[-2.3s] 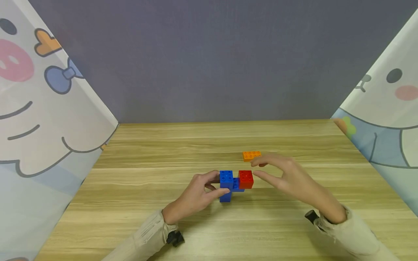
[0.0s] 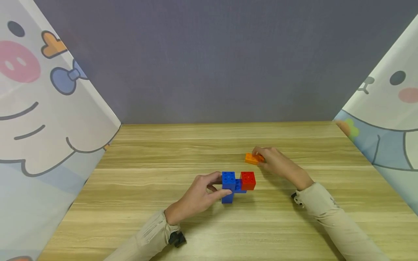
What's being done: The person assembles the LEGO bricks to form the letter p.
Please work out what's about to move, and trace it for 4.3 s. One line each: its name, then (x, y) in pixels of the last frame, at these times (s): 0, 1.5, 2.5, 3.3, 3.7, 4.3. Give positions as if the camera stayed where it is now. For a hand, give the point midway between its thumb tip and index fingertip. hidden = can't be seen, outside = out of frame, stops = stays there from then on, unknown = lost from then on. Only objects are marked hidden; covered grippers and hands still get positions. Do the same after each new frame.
orange LEGO brick: (255, 159) (249, 156) (237, 166) (236, 174) stops
right hand: (256, 163) (253, 161) (241, 174) (240, 181) stops

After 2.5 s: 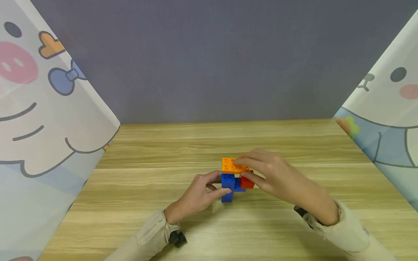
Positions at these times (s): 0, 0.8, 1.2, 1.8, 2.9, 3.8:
orange LEGO brick: (235, 165) (235, 173) (235, 173) (234, 173) (235, 174) (235, 157)
left hand: (232, 188) (232, 187) (231, 187) (231, 185) (231, 186) (226, 174)
right hand: (240, 173) (239, 180) (239, 181) (237, 180) (245, 179) (252, 169)

